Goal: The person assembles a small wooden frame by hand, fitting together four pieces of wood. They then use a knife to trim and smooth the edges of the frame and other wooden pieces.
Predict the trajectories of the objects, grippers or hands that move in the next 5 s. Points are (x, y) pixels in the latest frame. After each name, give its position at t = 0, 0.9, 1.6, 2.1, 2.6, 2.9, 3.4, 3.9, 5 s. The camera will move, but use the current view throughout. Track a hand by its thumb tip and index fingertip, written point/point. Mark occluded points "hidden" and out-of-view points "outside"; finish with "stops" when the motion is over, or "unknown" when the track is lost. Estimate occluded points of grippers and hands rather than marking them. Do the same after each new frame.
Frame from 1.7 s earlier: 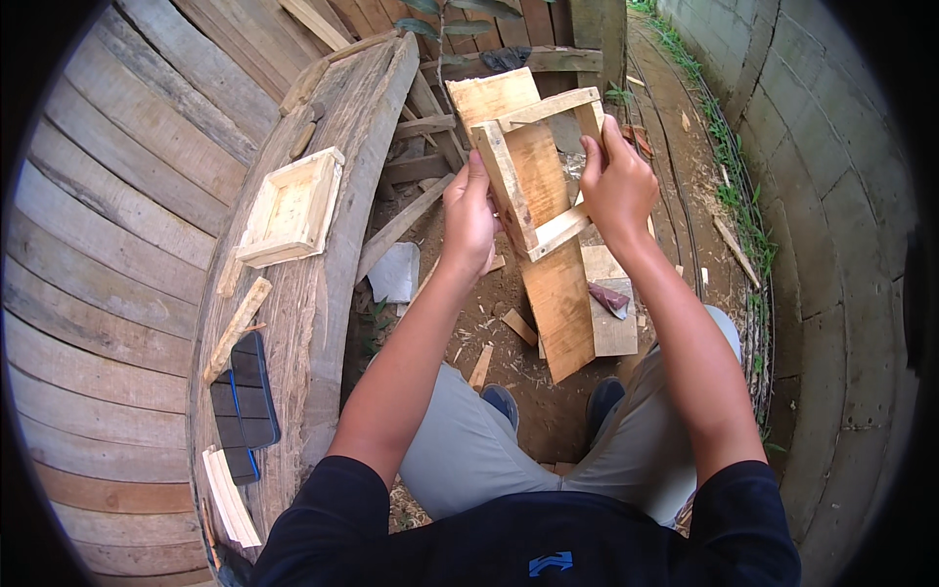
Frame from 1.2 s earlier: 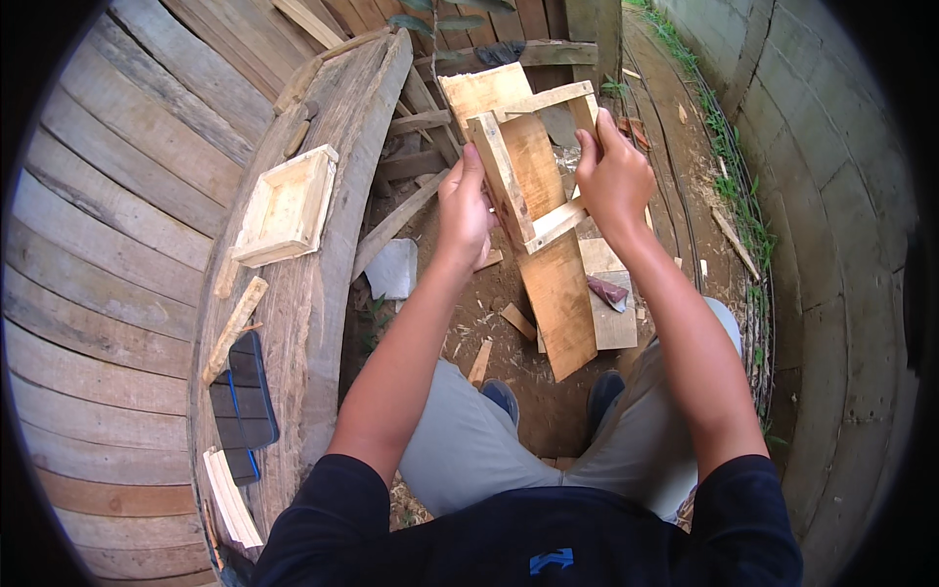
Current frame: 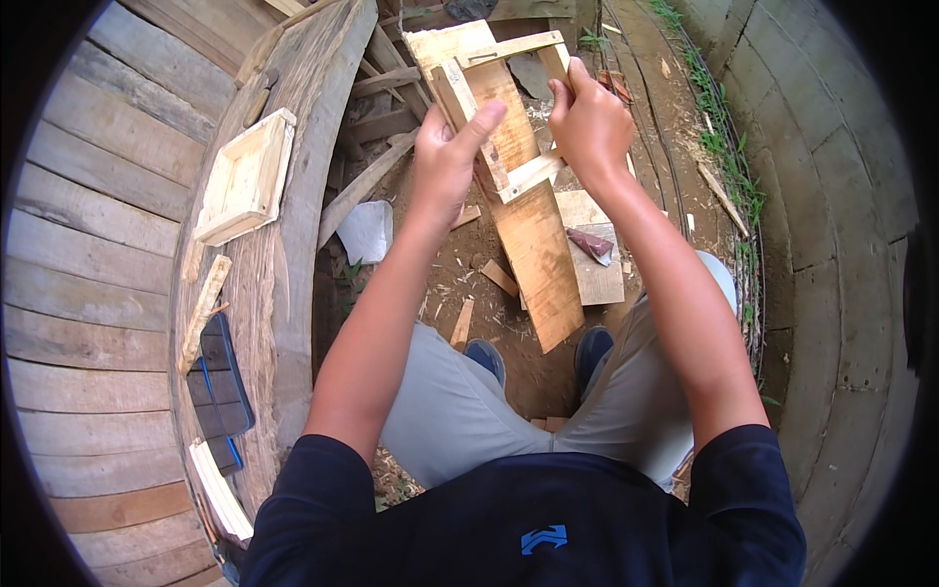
small rectangular wooden frame: (512, 113) (513, 114) (514, 168) (543, 187) (552, 178) (555, 185) (574, 222) (565, 258) (572, 255)
wide thin wooden plank: (518, 188) (521, 194) (492, 241) (505, 232) (509, 208) (507, 209) (530, 229) (530, 248) (531, 246)
small reddish-purple plastic packet: (590, 245) (590, 245) (590, 245) (590, 242) (618, 239) (649, 256) (657, 273) stops
left hand: (484, 99)/(483, 94) (496, 116)/(482, 97) (506, 157)/(494, 145) (536, 178)/(528, 165) (549, 176)/(535, 152) (551, 187)/(536, 153) (570, 222)/(574, 199) (569, 248)/(573, 239) (579, 233)/(569, 220)
right hand: (559, 83)/(572, 86) (555, 88)/(568, 68) (650, 185)/(642, 159) (600, 268)/(601, 250) (623, 257)/(628, 243) (653, 265)/(667, 252) (612, 231)/(628, 161) (594, 257)/(608, 218) (598, 242)/(620, 227)

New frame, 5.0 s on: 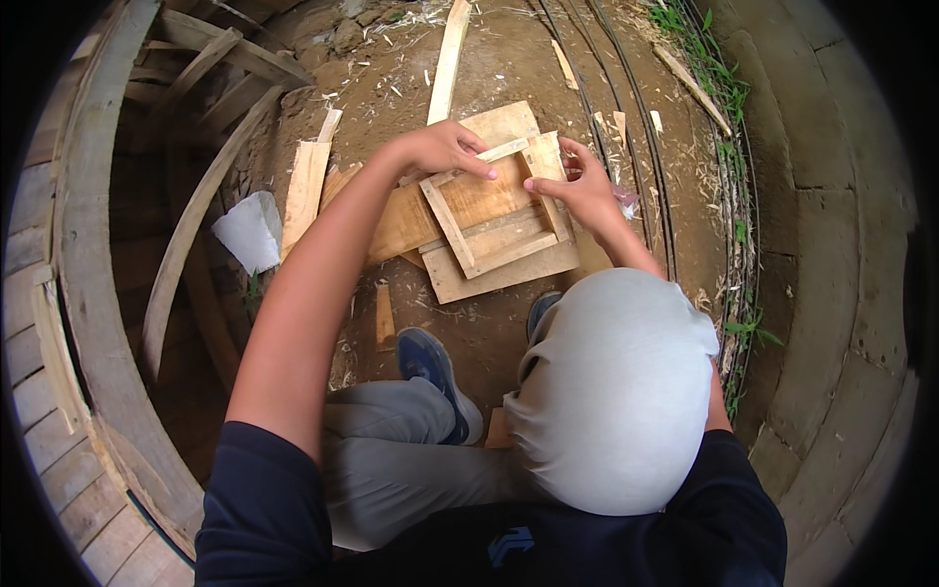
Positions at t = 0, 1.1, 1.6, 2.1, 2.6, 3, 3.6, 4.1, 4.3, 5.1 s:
small rectangular wooden frame: (494, 207) (504, 211) (506, 216) (511, 223) (513, 221) (511, 223) (508, 220) (510, 218) stops
wide thin wooden plank: (433, 208) (421, 220) (429, 227) (438, 228) (438, 228) (438, 229) (433, 225) stops
left hand: (498, 178)/(483, 153) (444, 262)/(432, 175) (443, 255)/(438, 180) (442, 258)/(441, 186) (441, 256)/(439, 188) (442, 257)/(440, 187) (448, 248)/(439, 182) (461, 233)/(445, 183) stops
right hand: (529, 183)/(559, 148) (555, 200)/(566, 187) (555, 199)/(565, 186) (561, 211)/(570, 194) (562, 210)/(571, 190) (560, 206)/(571, 187) (560, 204)/(569, 186) (562, 204)/(572, 189) (559, 202)/(571, 189) (462, 79)/(438, 87)

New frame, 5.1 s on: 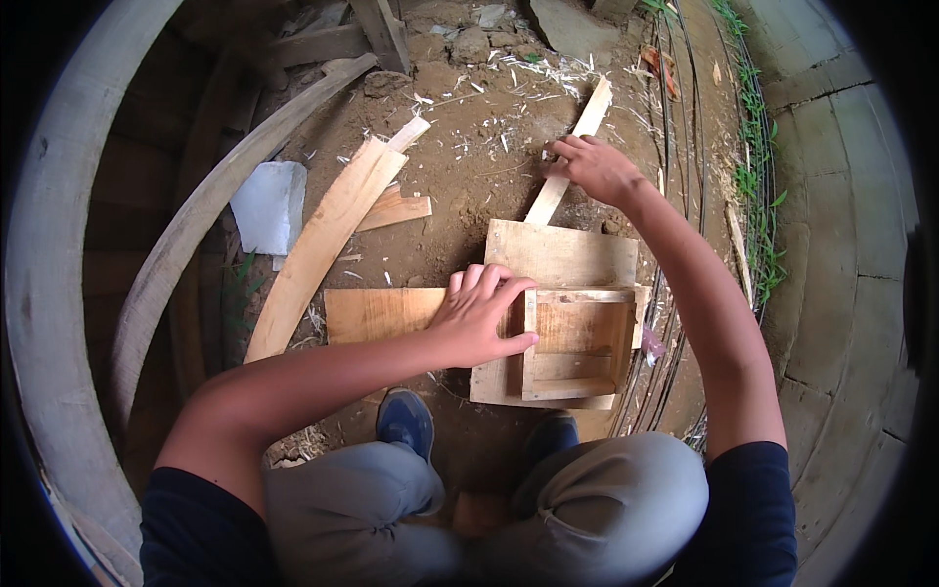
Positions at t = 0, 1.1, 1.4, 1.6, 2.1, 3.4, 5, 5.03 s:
small rectangular wooden frame: (578, 343) (573, 343) (572, 340) (566, 336) (565, 336) (609, 398) (572, 345) (571, 345)
wide thin wooden plank: (491, 316) (489, 319) (493, 313) (501, 312) (497, 313) (557, 391) (492, 317) (491, 318)
long narrow pale wooden stick: (569, 153) (647, 247) (647, 242) (637, 226) (705, 275) (770, 402) (625, 339) (627, 337)
left hand: (529, 340)/(530, 284) (529, 337)/(529, 280) (527, 336)/(523, 278) (522, 334)/(521, 278) (519, 330)/(519, 274) (747, 324)/(759, 300) (527, 326)/(522, 269) (527, 326)/(518, 265)
right hand: (575, 170)/(546, 164) (698, 295)/(685, 270) (664, 305)/(665, 265) (655, 299)/(662, 266) (686, 344)/(682, 331) (795, 372)/(727, 351) (630, 437)/(651, 413) (632, 437)/(654, 412)

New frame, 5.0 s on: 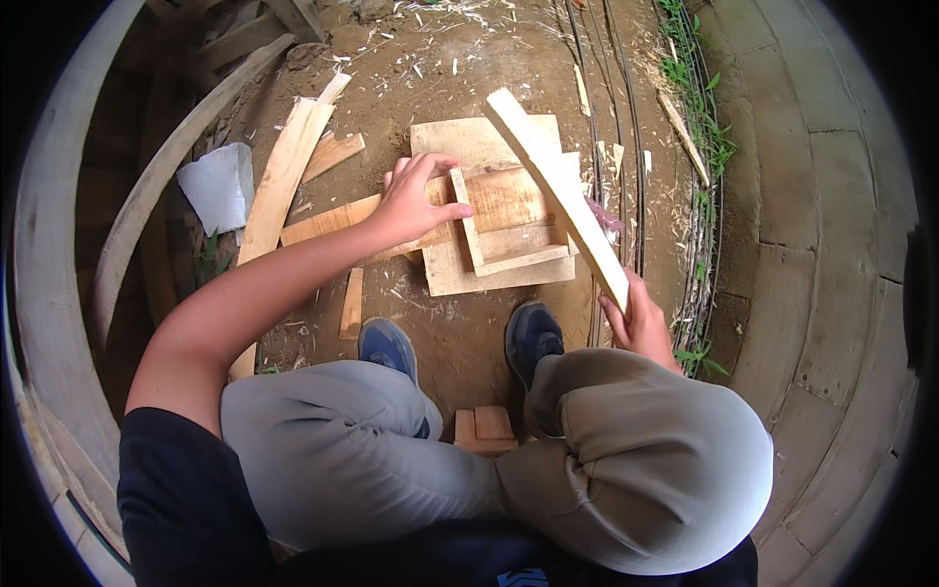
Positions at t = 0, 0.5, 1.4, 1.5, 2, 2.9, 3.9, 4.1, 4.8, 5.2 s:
long narrow pale wooden stick: (562, 191) (573, 159) (530, 199) (535, 200) (657, 181) (662, 125) (597, 193) (605, 207) (644, 179) (618, 181)
left hand: (469, 213)/(450, 163) (472, 212)/(424, 158) (467, 212)/(409, 157) (466, 210)/(409, 154) (464, 209)/(446, 149) (462, 210)/(440, 156) (463, 210)/(458, 165) stops
right hand: (605, 301)/(620, 270) (596, 297)/(611, 270) (591, 306)/(611, 303) (591, 305)/(611, 303) (642, 303)/(654, 292) (664, 247)/(674, 239) (646, 290)/(659, 285) (645, 299)/(661, 301) (666, 310)/(682, 313) (651, 303)/(665, 301)

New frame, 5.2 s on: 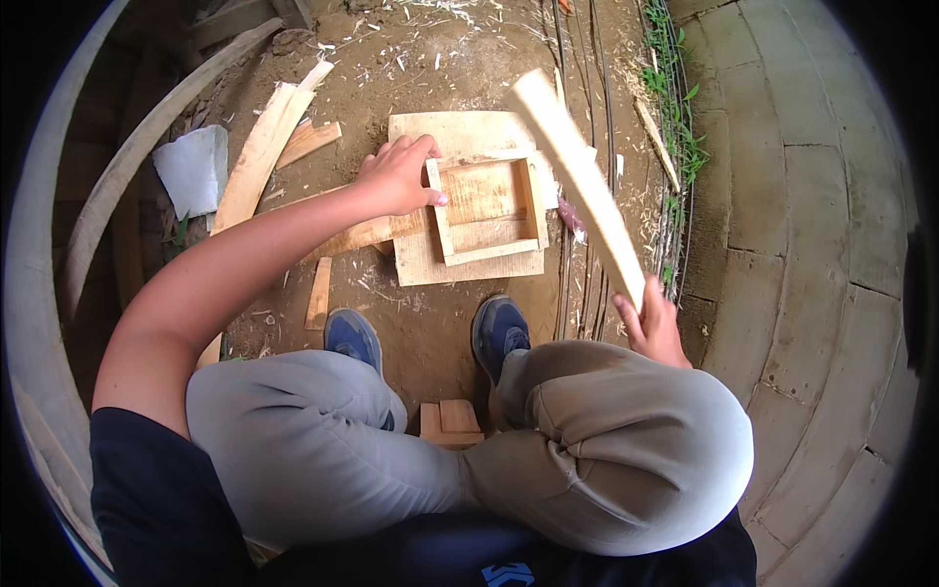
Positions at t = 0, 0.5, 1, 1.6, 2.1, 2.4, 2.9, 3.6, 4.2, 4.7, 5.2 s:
small rectangular wooden frame: (487, 207) (487, 208) (486, 208) (483, 205) (481, 205) (482, 215) (508, 237) (513, 225) (482, 122) (470, 116) (509, 116)
wide thin wooden plank: (415, 210) (415, 208) (415, 211) (414, 211) (409, 204) (408, 202) (442, 204) (463, 169) (424, 128) (417, 139) (451, 125)
long narrow pale wooden stick: (590, 179) (609, 157) (593, 149) (581, 171) (614, 186) (623, 184) (670, 198) (661, 185) (671, 195) (659, 193) (660, 196)
left hand: (439, 205)/(430, 158) (439, 199)/(418, 145) (439, 193)/(407, 148) (436, 199)/(408, 150) (409, 242)/(412, 163) (412, 227)/(412, 174) (428, 215)/(420, 196) (432, 161)/(428, 148) (409, 140)/(412, 140) (385, 181)/(407, 99) (435, 161)/(456, 94)
right hand: (619, 297)/(633, 296) (625, 267)/(640, 264) (620, 246)/(633, 247) (611, 254)/(626, 256) (598, 261)/(600, 265) (594, 257)/(595, 262) (628, 255)/(626, 260) (622, 255)/(620, 260) (627, 256)/(625, 259) (619, 257)/(616, 258) (619, 258)/(616, 261)

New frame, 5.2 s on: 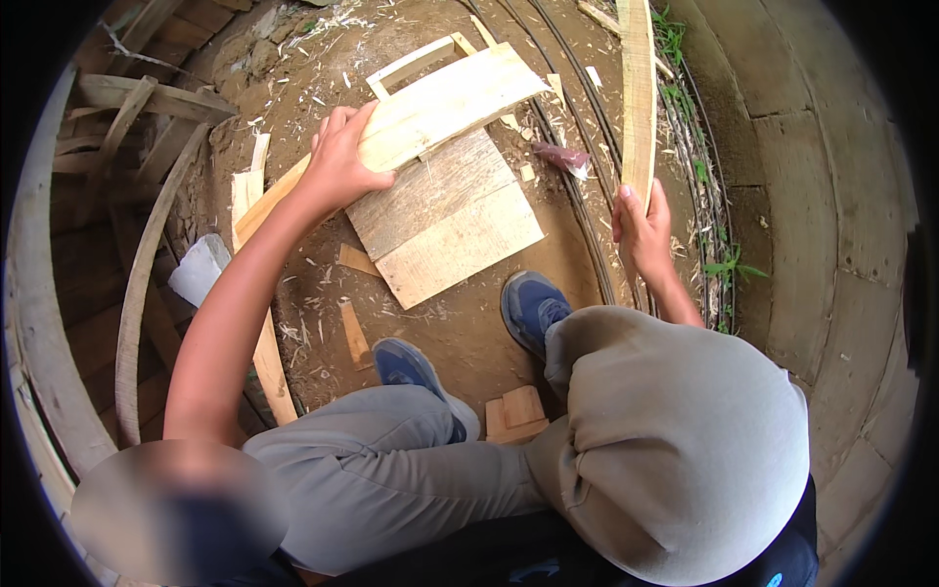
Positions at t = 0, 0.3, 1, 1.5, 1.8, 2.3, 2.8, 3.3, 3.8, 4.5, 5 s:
small rectangular wooden frame: (433, 94) (425, 103) (424, 108) (426, 111) (426, 111) (429, 113) (428, 105) (425, 108) (425, 110) (423, 110) (432, 106)
wide thin wooden plank: (381, 135) (377, 146) (375, 154) (375, 155) (374, 156) (371, 163) (374, 159) (375, 161) (376, 161) (367, 153) (366, 131)
long narrow pale wooden stick: (638, 95) (580, 95) (518, 138) (605, 104) (631, 96) (502, 123) (501, 189) (596, 151) (593, 121) (663, 141) (660, 143)
left hand: (384, 177)/(371, 104) (372, 190)/(363, 114) (378, 192)/(358, 120) (379, 196)/(361, 124) (380, 198)/(362, 125) (370, 215)/(342, 138) (367, 212)/(340, 141) (366, 217)/(341, 145) (363, 219)/(341, 146) (356, 202)/(346, 127) (325, 201)/(341, 126)
right hand: (624, 186)/(624, 190) (601, 208)/(610, 205) (582, 220)/(601, 211) (595, 222)/(614, 219) (604, 226)/(623, 226) (588, 244)/(600, 220) (580, 251)/(593, 238) (598, 251)/(619, 246) (614, 234)/(634, 236) (630, 232)/(628, 237) (634, 223)/(633, 229)

